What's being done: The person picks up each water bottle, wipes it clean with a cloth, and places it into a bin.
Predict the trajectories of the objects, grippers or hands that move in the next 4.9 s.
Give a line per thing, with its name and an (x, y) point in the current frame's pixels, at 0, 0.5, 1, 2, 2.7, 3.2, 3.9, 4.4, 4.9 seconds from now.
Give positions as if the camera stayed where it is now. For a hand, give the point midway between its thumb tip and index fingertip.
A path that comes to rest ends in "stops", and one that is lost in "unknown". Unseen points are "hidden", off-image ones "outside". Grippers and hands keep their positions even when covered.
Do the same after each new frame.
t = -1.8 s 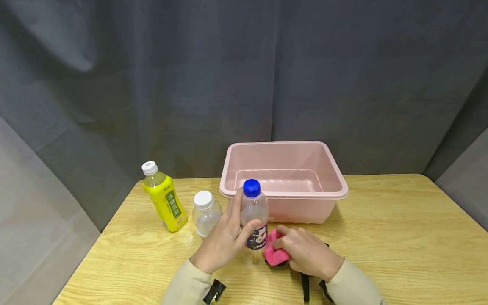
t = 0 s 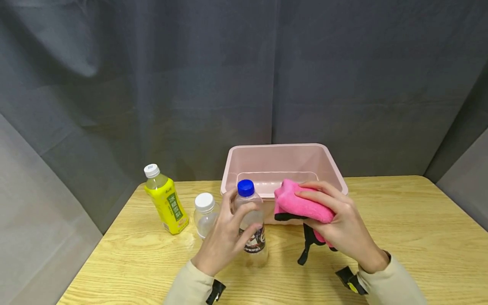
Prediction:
pink cloth with black trim: (303, 204) (295, 198) (283, 211) (277, 257) (280, 223) (280, 209) (279, 231) (276, 257) (278, 230)
left hand: (268, 213) (265, 214) (258, 210) (257, 204) stops
right hand: (303, 205) (298, 200) (287, 214) (290, 255) (286, 219) (284, 209) (287, 233) (287, 259) (282, 223)

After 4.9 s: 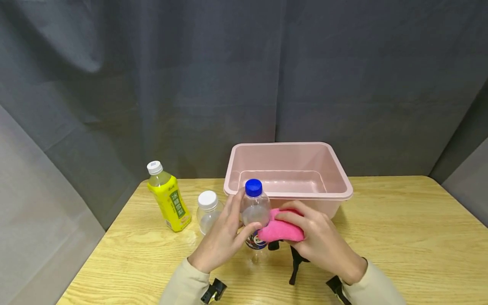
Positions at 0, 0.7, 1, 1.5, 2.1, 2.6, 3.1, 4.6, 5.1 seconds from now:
pink cloth with black trim: (282, 229) (288, 207) (285, 209) (285, 227) (279, 256) (287, 217) (282, 207) (280, 234) (291, 206)
right hand: (286, 222) (290, 208) (285, 210) (291, 230) (290, 255) (290, 214) (289, 208) (287, 229) (297, 205)

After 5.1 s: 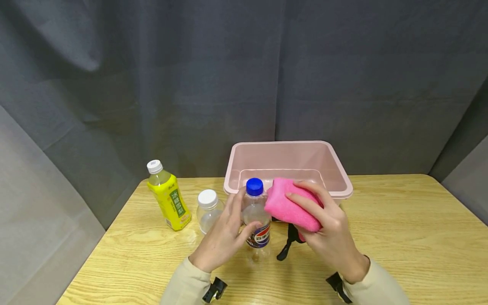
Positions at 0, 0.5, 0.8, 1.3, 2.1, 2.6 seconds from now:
clear Pepsi bottle with blue cap: (257, 223) (258, 223) (257, 223) (258, 222) (258, 223) (246, 202)
pink cloth with black trim: (291, 205) (288, 204) (288, 215) (281, 254) (282, 254) (286, 254)
left hand: (261, 201) (261, 201) (261, 201) (262, 200) (263, 202) (226, 186)
right hand: (297, 204) (294, 207) (292, 219) (293, 253) (293, 253) (297, 254)

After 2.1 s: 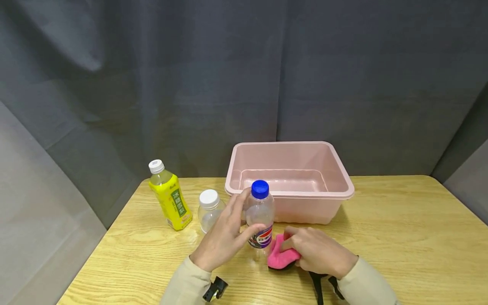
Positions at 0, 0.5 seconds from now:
clear Pepsi bottle with blue cap: (260, 224) (248, 202)
left hand: (264, 202) (228, 186)

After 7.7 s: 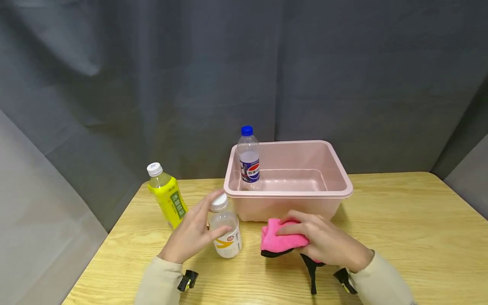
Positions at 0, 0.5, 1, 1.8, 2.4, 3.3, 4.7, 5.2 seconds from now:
pink cloth with black trim: (284, 238) (279, 218) (272, 224) (273, 254) (275, 253) (276, 219) (272, 257) (272, 241)
clear bottle with white cap and white-yellow label: (225, 227) (247, 238) (247, 236) (247, 232) stops
left hand: (236, 208) (254, 218) stops
right hand: (291, 238) (281, 219) (281, 226) (287, 253) (285, 248) (282, 220) (286, 253) (277, 233)

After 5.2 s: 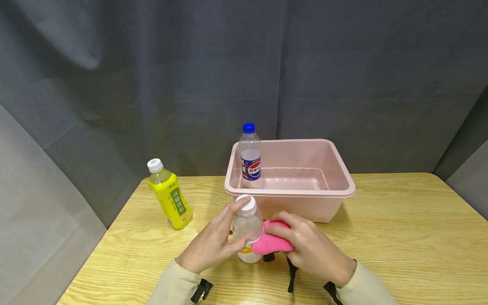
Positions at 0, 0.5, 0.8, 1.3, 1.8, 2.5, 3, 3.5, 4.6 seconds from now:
pink cloth with black trim: (273, 240) (282, 215) (280, 213) (272, 221) (273, 242) (272, 243) (279, 215) (272, 220) (272, 246)
right hand: (278, 232) (287, 215) (280, 213) (279, 226) (286, 248) (280, 241) (285, 215) (279, 221) (281, 247)

